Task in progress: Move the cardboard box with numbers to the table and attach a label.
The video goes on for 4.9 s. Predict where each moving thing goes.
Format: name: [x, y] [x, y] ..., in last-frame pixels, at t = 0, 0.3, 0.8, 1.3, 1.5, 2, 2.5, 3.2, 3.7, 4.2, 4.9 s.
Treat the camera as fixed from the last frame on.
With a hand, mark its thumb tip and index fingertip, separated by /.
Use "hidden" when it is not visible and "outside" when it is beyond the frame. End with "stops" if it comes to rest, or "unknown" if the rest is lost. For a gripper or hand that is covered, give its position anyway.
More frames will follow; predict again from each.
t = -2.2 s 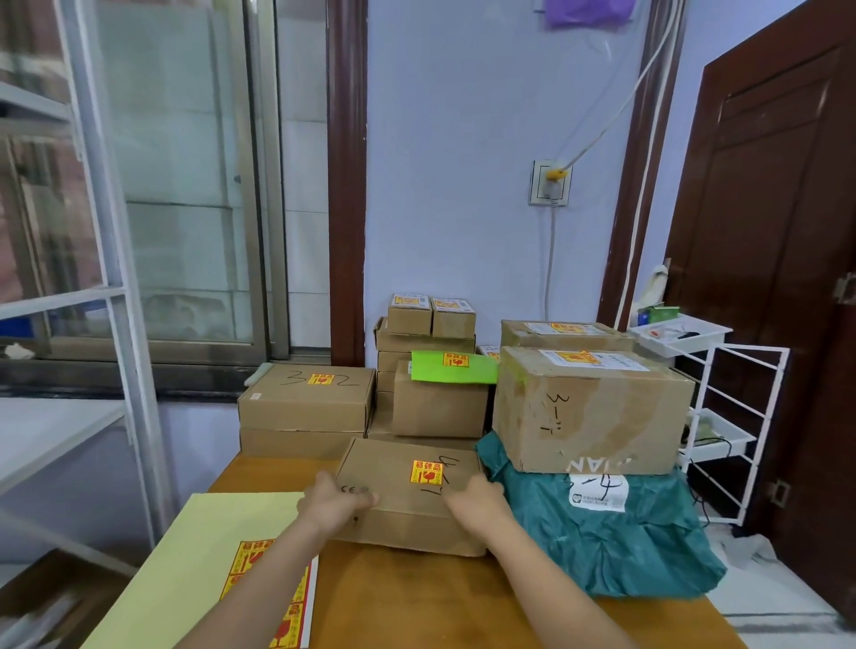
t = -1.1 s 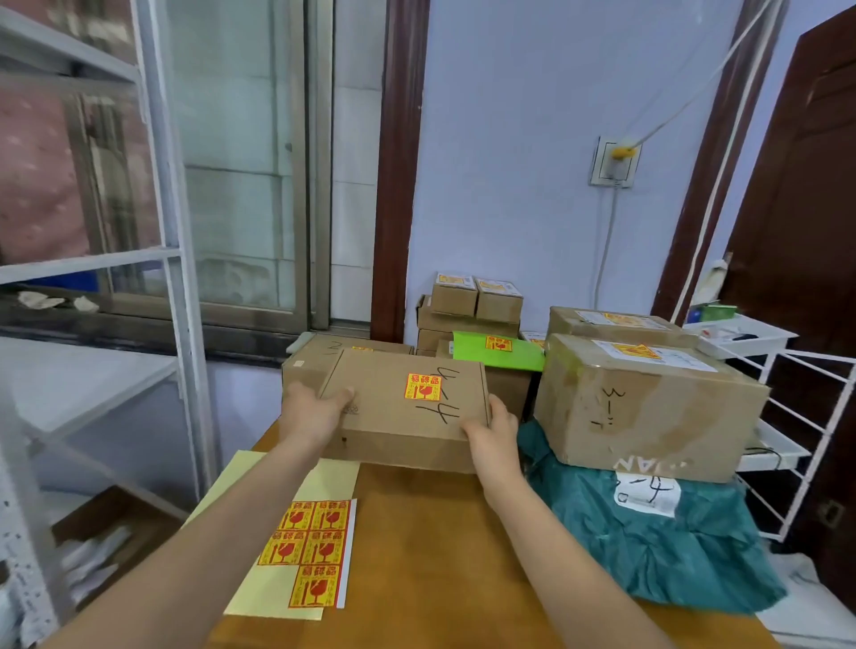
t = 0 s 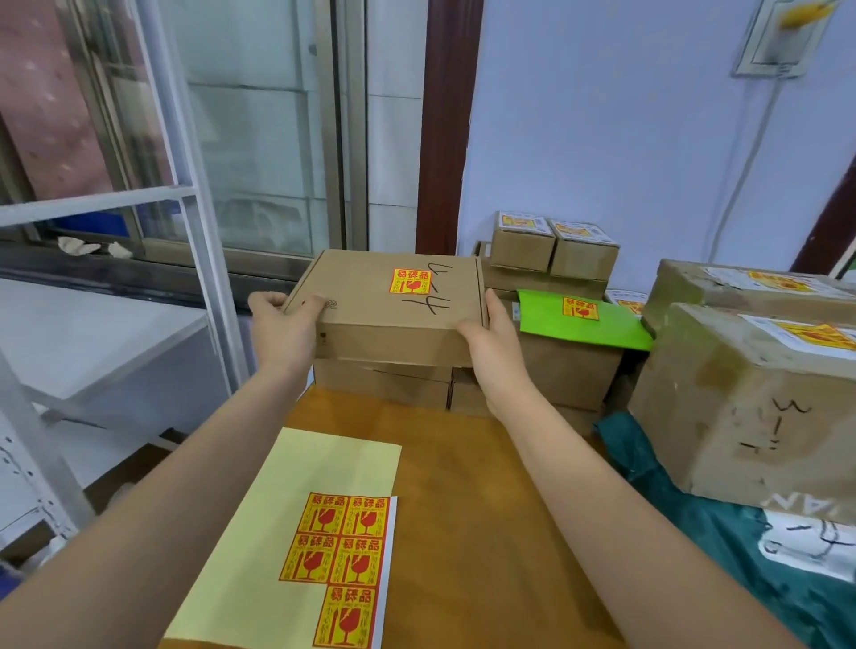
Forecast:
left hand: [318, 290]/[289, 294] [319, 295]/[292, 298] [335, 294]/[309, 291] [340, 288]/[318, 286] [340, 295]/[317, 291] [342, 302]/[318, 298] [335, 325]/[310, 315] [541, 449]/[524, 414] [668, 383]/[635, 353] [707, 320]/[676, 326] [733, 318]/[695, 304]
right hand: [462, 320]/[470, 282] [449, 318]/[459, 284] [442, 319]/[453, 293] [423, 325]/[453, 294] [427, 331]/[458, 299] [437, 339]/[467, 307] [463, 360]/[484, 326] [610, 470]/[591, 437] outside outside outside

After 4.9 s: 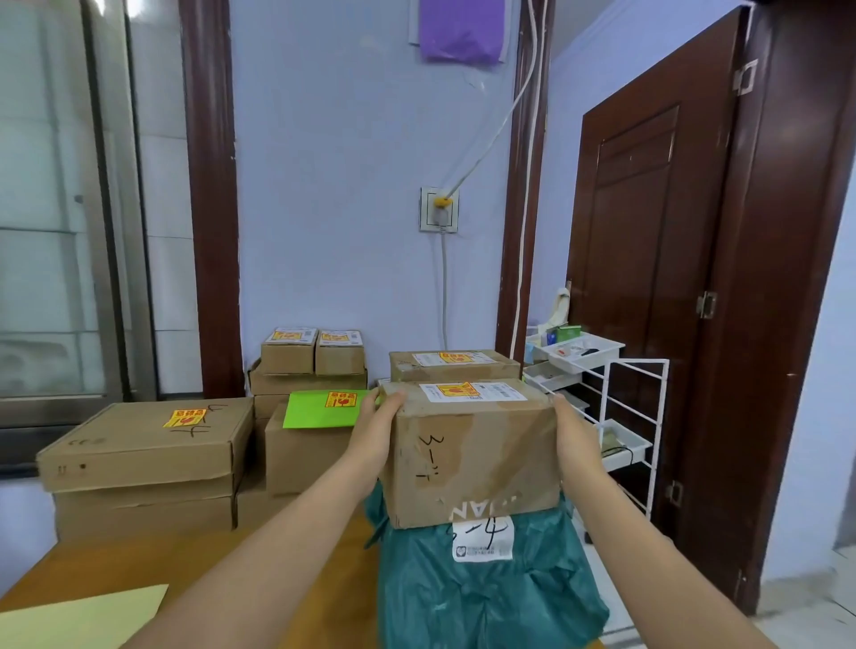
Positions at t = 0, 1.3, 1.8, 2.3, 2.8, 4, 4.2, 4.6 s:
tall taped cardboard box marked 3-1: [471, 452] [466, 442] [381, 441] [283, 440] [252, 424] [125, 466] [96, 454] [124, 393]
left hand: [398, 389]/[389, 384] [387, 370]/[392, 373] [261, 363]/[285, 368] [115, 355]/[153, 366] [50, 328]/[104, 344] outside/[16, 392] outside outside
right hand: [557, 392]/[541, 410] [553, 387]/[535, 398] [466, 378]/[442, 390] [375, 365]/[350, 379] [348, 345]/[327, 363] [205, 373]/[189, 392] [188, 366]/[168, 376] [210, 344]/[192, 341]

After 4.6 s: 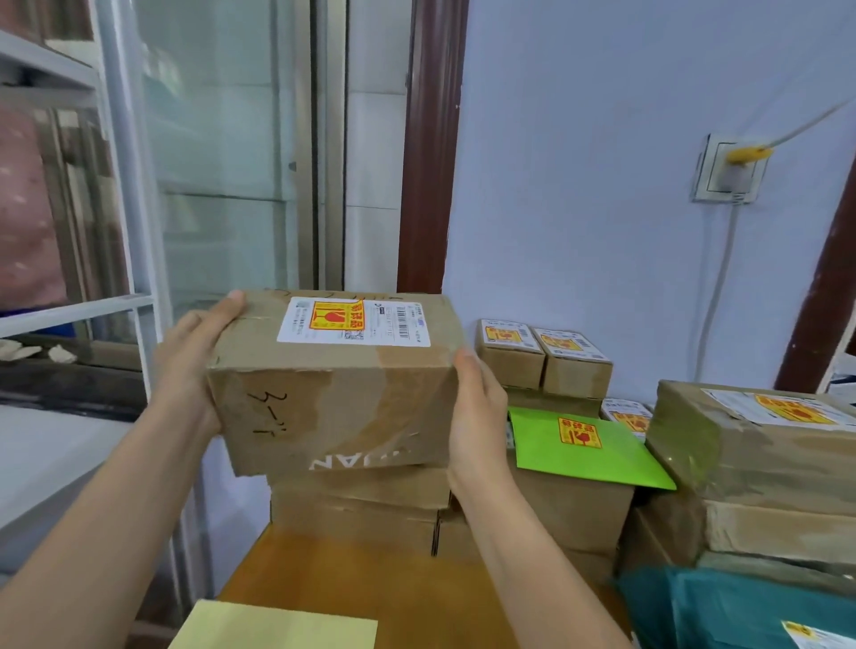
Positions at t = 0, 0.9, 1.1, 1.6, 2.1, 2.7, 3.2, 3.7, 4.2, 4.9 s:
tall taped cardboard box marked 3-1: [337, 383] [366, 373] [363, 373] [367, 371] [380, 363] [384, 357] [387, 352] [387, 353] [387, 354] [393, 367]
left hand: [247, 289]/[236, 315] [258, 339]/[268, 349] [298, 373]/[271, 373] [334, 394]/[288, 370] [351, 403]/[300, 385] [359, 406]/[314, 390] [371, 417]/[340, 379] [368, 411]/[338, 392] [368, 409]/[334, 396] [437, 491]/[433, 469]
right hand: [457, 352]/[433, 344] [419, 389]/[454, 361] [407, 402]/[448, 373] [412, 432]/[443, 414] [448, 429]/[454, 389] [421, 460]/[423, 421] [436, 428]/[431, 391] [434, 425]/[425, 407] [436, 423]/[426, 408] [448, 498]/[446, 479]

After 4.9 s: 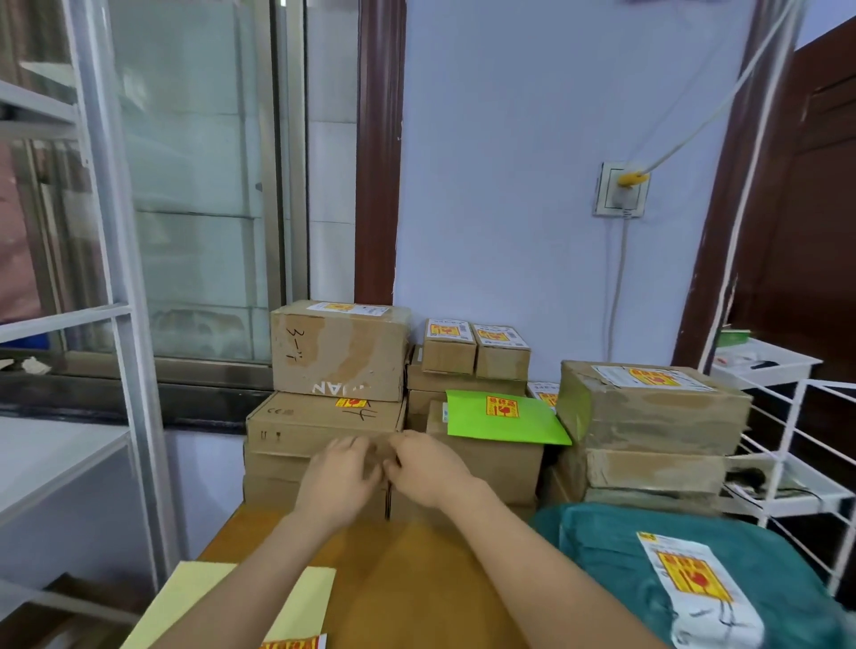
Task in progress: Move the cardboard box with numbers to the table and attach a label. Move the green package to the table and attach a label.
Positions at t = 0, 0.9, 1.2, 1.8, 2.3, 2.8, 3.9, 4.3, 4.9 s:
teal green plastic package: [695, 582] [695, 582] [648, 603] [651, 610] [650, 605] [621, 567] [387, 438] [344, 411] [337, 379]
left hand: [380, 453]/[378, 438] [599, 584]/[563, 551] [604, 599]/[569, 561] [642, 592]/[580, 537] [631, 584]/[573, 529] [577, 551]/[538, 501] [282, 412]/[275, 388] [283, 414]/[241, 356] [298, 415]/[246, 316]
right hand: [387, 457]/[388, 445] [752, 575]/[750, 547] [789, 602]/[792, 581] [810, 618]/[807, 587] [800, 599]/[799, 571] [781, 559]/[782, 527] [469, 421]/[509, 373] [402, 405]/[441, 345] [362, 417]/[398, 327]

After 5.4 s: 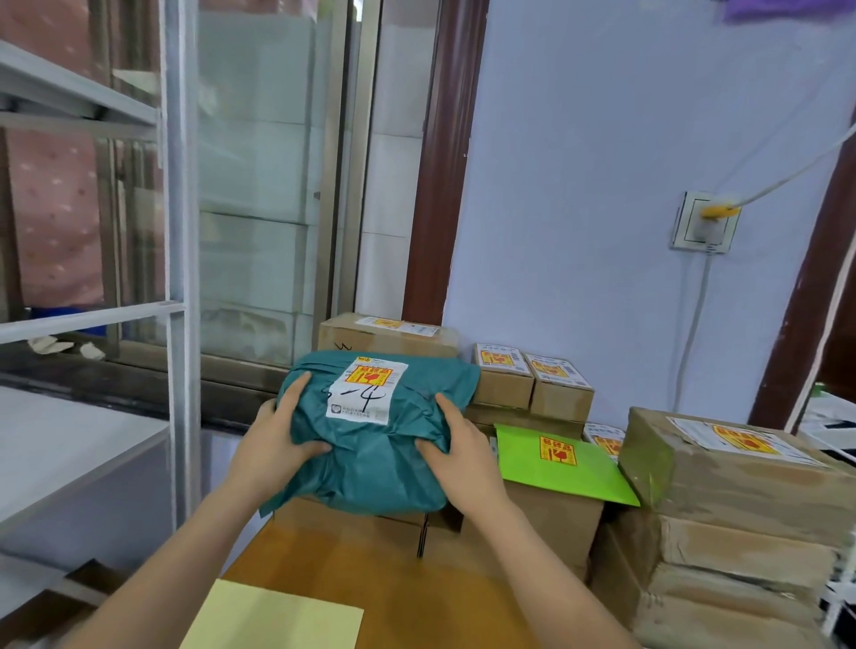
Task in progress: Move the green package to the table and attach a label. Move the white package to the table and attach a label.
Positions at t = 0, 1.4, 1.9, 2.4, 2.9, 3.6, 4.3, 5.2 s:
white plastic package: [682, 645] [682, 645] [682, 645] [682, 645] [682, 645] outside outside outside
left hand: [329, 443]/[305, 369] [328, 461]/[305, 369] [334, 482]/[309, 388] [381, 529]/[370, 433] outside/[569, 577] outside outside outside
right hand: [416, 434]/[436, 384] [418, 450]/[457, 388] [422, 465]/[456, 402] [432, 499]/[454, 434] [633, 640]/[634, 577] outside outside outside

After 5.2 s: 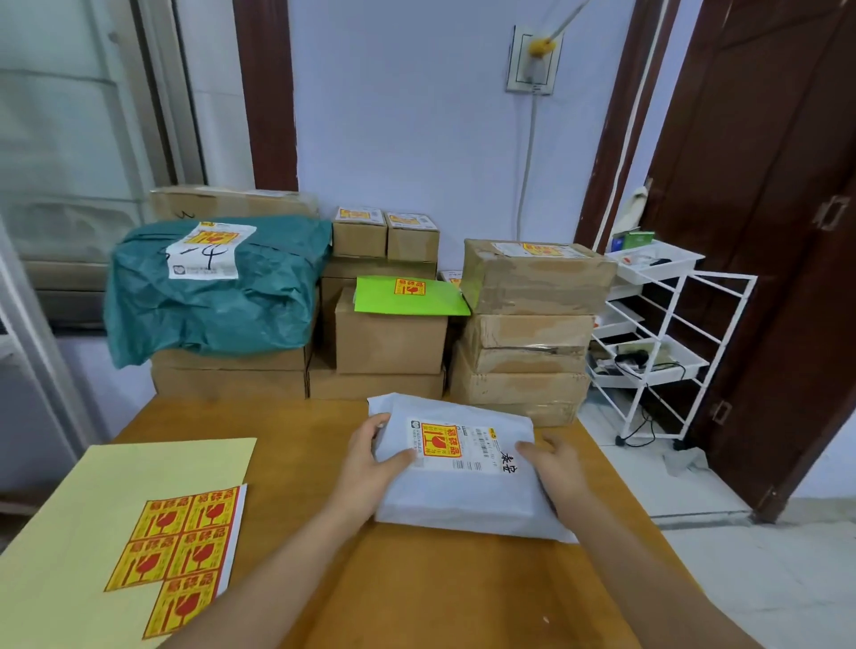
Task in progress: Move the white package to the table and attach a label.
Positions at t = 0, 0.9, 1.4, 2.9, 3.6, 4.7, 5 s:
white plastic package: [461, 463] [340, 381] [239, 268] [182, 221] [154, 501] stops
left hand: [421, 452]/[401, 418] [264, 354]/[247, 341] [172, 262]/[169, 251] [105, 208]/[80, 192] [217, 280]/[194, 243] [236, 332]/[218, 296] [260, 328]/[244, 285]
right hand: [512, 443]/[531, 435] [445, 354]/[439, 337] [363, 273]/[366, 251] [306, 232]/[305, 230] [248, 275]/[267, 250] [278, 335]/[288, 308] [274, 315]/[280, 288]

